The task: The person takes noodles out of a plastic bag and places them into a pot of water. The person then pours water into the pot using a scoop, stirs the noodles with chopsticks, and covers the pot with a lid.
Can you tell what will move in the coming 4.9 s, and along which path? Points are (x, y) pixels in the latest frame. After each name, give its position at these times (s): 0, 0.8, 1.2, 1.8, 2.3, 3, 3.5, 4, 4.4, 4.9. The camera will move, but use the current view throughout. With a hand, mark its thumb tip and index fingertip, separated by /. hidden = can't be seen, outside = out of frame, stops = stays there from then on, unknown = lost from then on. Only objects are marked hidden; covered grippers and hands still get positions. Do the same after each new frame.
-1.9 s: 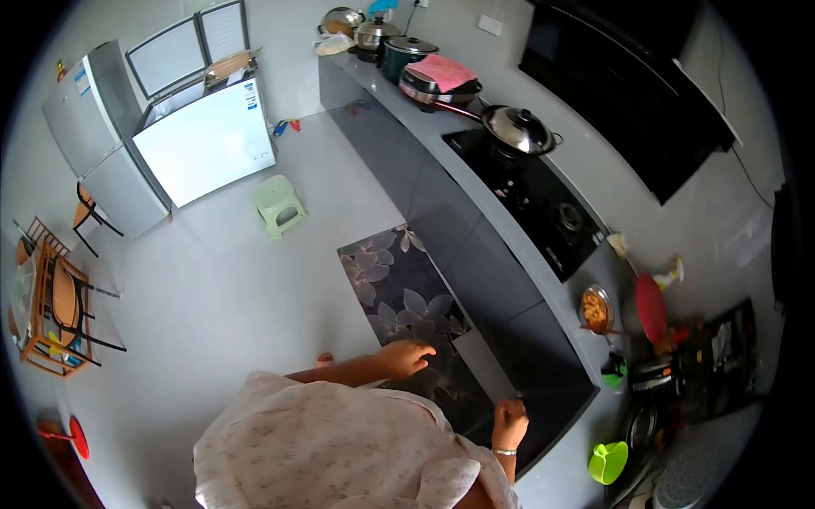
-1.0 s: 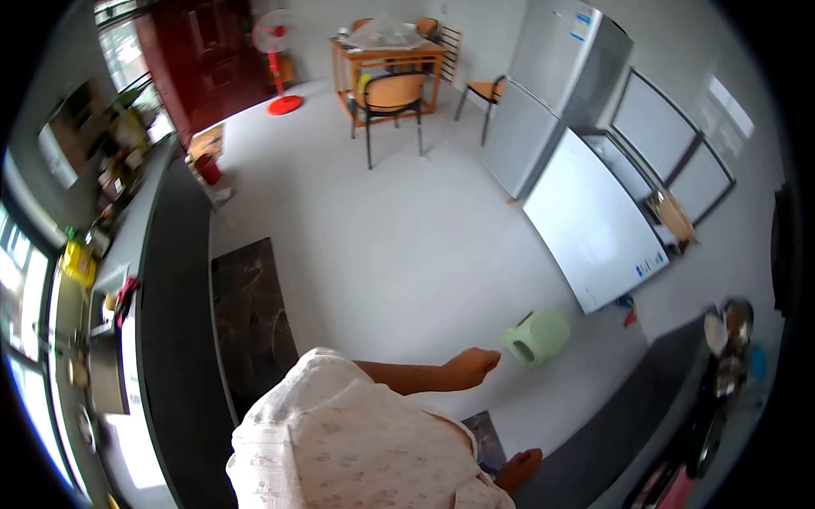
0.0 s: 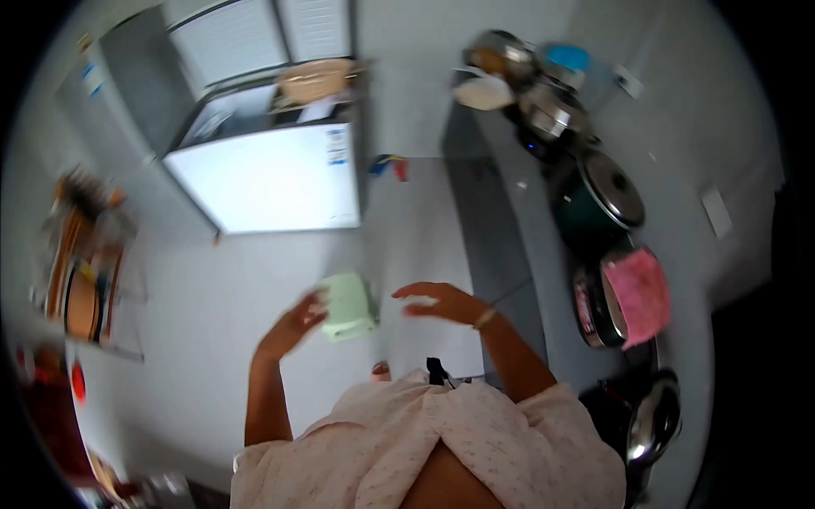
steel pot lid with black knob: (558, 109) (558, 109) (556, 107) (600, 88) (630, 179) (622, 199) stops
white plastic bag of noodles: (483, 93) (483, 93) (483, 93) (483, 93) (483, 93) (483, 93) (483, 93) (489, 89) (489, 83) (491, 73)
left hand: (323, 315)/(326, 304) (468, 201)/(469, 197) (456, 145)/(458, 147) (464, 136)/(468, 139) (485, 147)/(490, 150) (496, 151)/(500, 155) (499, 98)/(501, 98) (494, 86)/(492, 81) (490, 75)/(492, 74) (480, 66)/(480, 63)
right hand: (408, 311)/(398, 295) (538, 93)/(539, 97) (561, 85)/(569, 86) (612, 60)/(616, 63) (648, 149)/(655, 154) (639, 173)/(649, 177) (643, 170)/(654, 173) (502, 76)/(502, 69) (499, 79)/(499, 75) (514, 72)/(516, 75)

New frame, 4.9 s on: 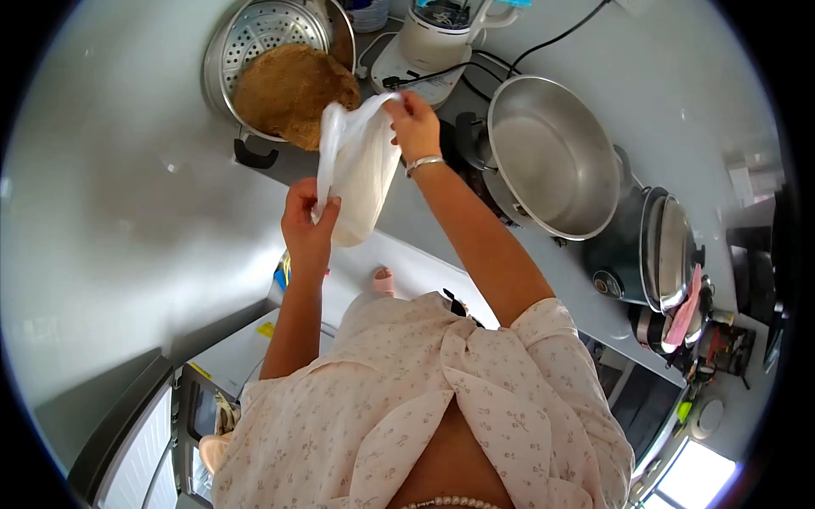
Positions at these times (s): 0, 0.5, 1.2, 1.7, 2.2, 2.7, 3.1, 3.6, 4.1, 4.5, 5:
white plastic bag of noodles: (357, 169) (362, 172) (356, 173) (350, 168) (333, 175) (335, 176) (336, 178) (344, 170) (356, 164) (367, 164) (376, 169)
bunch of dry noodles: hidden hidden hidden hidden hidden hidden (348, 190) (369, 139) (426, 71) (579, 34) (582, 136)
left hand: (337, 203)/(325, 192) (347, 236)/(333, 225) (325, 246)/(320, 223) (304, 242)/(286, 226) (302, 227)/(287, 220) (298, 225)/(279, 221) (283, 221)/(264, 220) (295, 210)/(276, 208) (313, 205)/(297, 203) (325, 206)/(309, 203) (342, 209)/(326, 206)
right hand: (390, 102)/(390, 99) (406, 116)/(427, 96) (381, 193)/(385, 190) (370, 127)/(360, 106) (334, 173)/(333, 170) (344, 170)/(341, 165) (365, 161)/(358, 161) (356, 147)/(350, 136) (422, 43)/(411, 51) (646, 18)/(624, 10) (566, 128)/(567, 130)

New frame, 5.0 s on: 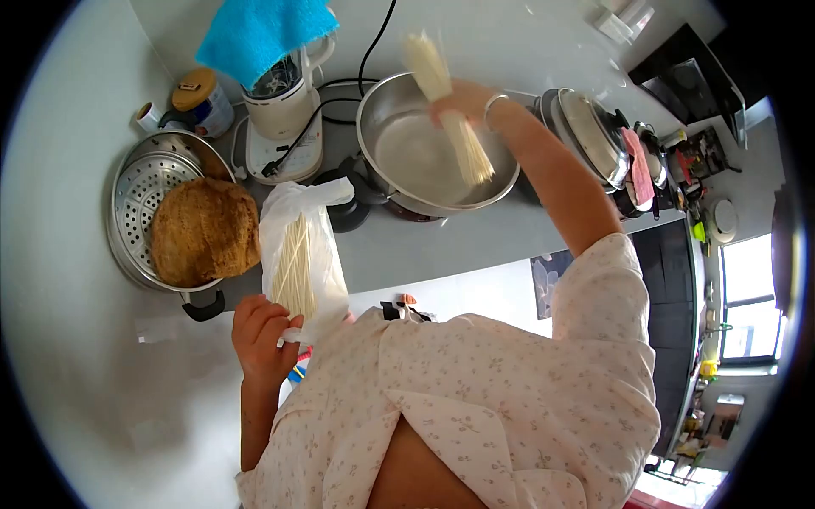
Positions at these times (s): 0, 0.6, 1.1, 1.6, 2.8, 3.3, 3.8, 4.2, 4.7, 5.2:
white plastic bag of noodles: (303, 261) (305, 258) (304, 258) (268, 276) (259, 291) (262, 297) (268, 295) (276, 291) (306, 280) (305, 268)
bunch of dry noodles: (450, 109) (429, 152) stops
bunch of dry noodles: hidden hidden hidden hidden hidden (302, 285) (295, 278) (298, 253) (346, 163) (446, 114)
left hand: (299, 318)/(286, 325) (299, 317)/(287, 324) (298, 316)/(285, 320) (297, 343)/(271, 349) (284, 356)/(263, 360) (278, 357)/(259, 363) (255, 352)/(243, 358) (246, 342)/(237, 346) (255, 326)/(251, 328) (274, 318)/(266, 321)
right hand: (431, 112)/(434, 111) (445, 129)/(453, 116) (443, 124)/(457, 121) (300, 282)/(284, 281) (277, 276)/(271, 271) (293, 266)/(286, 267) (300, 255)/(290, 258) (295, 259)/(285, 258) (345, 128)/(327, 147) (470, 73)/(462, 78)

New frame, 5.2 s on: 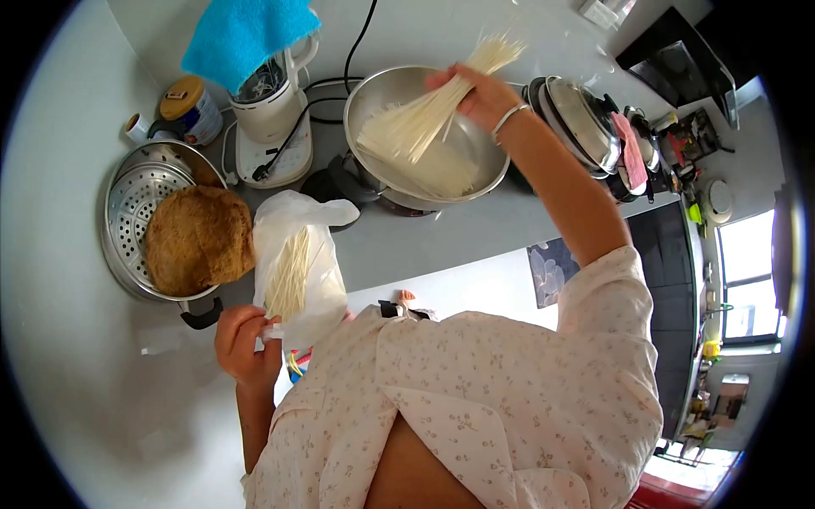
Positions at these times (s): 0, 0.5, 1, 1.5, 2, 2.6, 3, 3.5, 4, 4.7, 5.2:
white plastic bag of noodles: (299, 268) (297, 263) (295, 265) (297, 266) (270, 284) (300, 277) (306, 272) (299, 271) (299, 275) (297, 268) (313, 269)
bunch of dry noodles: (433, 107) (413, 144) stops
left hand: (271, 320)/(263, 324) (275, 315)/(264, 318) (268, 316)/(262, 317) (265, 314)/(256, 316) (212, 302)/(208, 298) (221, 250)/(209, 234) (220, 238)/(216, 234) (216, 265)/(191, 249) (244, 269)/(241, 251) (215, 267)/(218, 259) (235, 270)/(226, 239)
right hand: (454, 65)/(447, 70) (439, 123)/(441, 133) (456, 116)/(462, 119) (441, 78)/(435, 60) (286, 208)/(297, 196) (221, 256)/(211, 249) (234, 277)/(237, 277) (234, 236)/(242, 247) (266, 279)/(255, 272) (320, 260)/(322, 257) (428, 287)/(416, 267)

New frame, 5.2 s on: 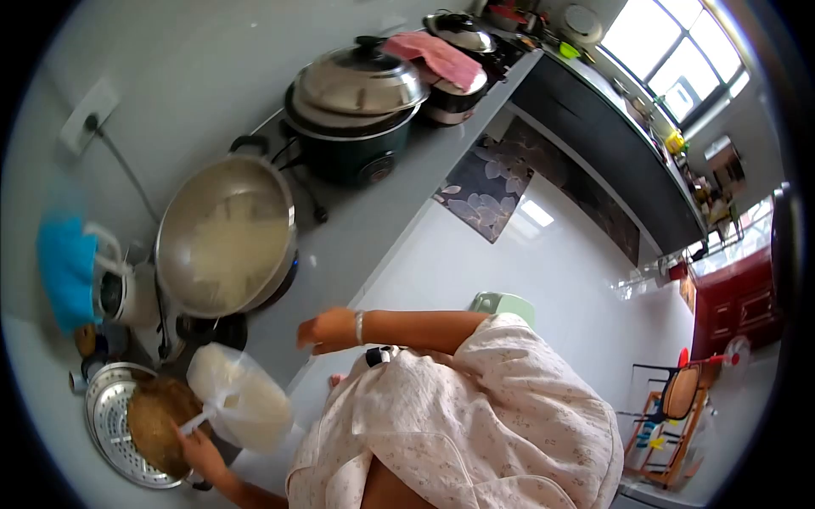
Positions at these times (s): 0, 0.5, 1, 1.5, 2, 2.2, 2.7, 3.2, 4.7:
left hand: (191, 434)/(171, 418) (451, 209)/(449, 201) (534, 165)/(535, 162) (563, 117)/(562, 118) (580, 94)/(581, 96) (572, 79)/(573, 83) (546, 52)/(544, 56) (545, 48)/(549, 50) (585, 174)/(582, 180)
right hand: (317, 353)/(295, 345) (470, 253)/(460, 248) (523, 182)/(518, 179) (566, 151)/(562, 149) (591, 124)/(588, 123) (593, 119)/(590, 118) (591, 97)/(589, 97) (587, 92)/(585, 90) (578, 150)/(577, 152)

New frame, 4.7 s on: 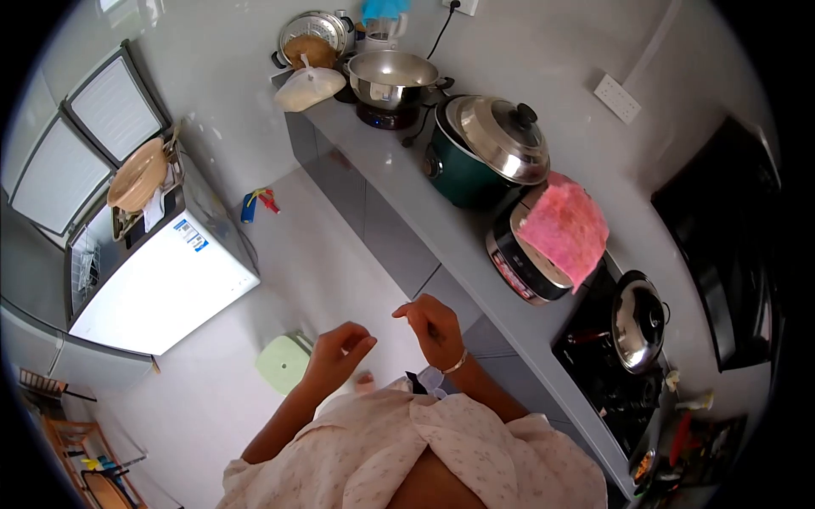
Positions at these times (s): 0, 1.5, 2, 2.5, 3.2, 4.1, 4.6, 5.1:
white plastic bag of noodles: (309, 88) (309, 88) (309, 88) (315, 80) (302, 66) (299, 75) (299, 74) (293, 57)
pair of dark chopsticks: hidden (286, 82) (284, 56) (310, 62) (286, 56) (261, 50) (262, 53) (249, 45)
left hand: (372, 342)/(367, 340) (292, 87)/(311, 92) (292, 66)/(290, 68) (302, 70)/(301, 69) (289, 66)/(286, 68) (274, 61)/(272, 57) (273, 58)/(272, 57) (268, 54)/(268, 50)
right hand: (407, 315)/(406, 319) (288, 96)/(290, 86) (312, 86)/(310, 84) (308, 70)/(307, 67) (307, 51)/(308, 40) (282, 80)/(285, 80) (293, 77)/(295, 80) (303, 58)/(303, 56)

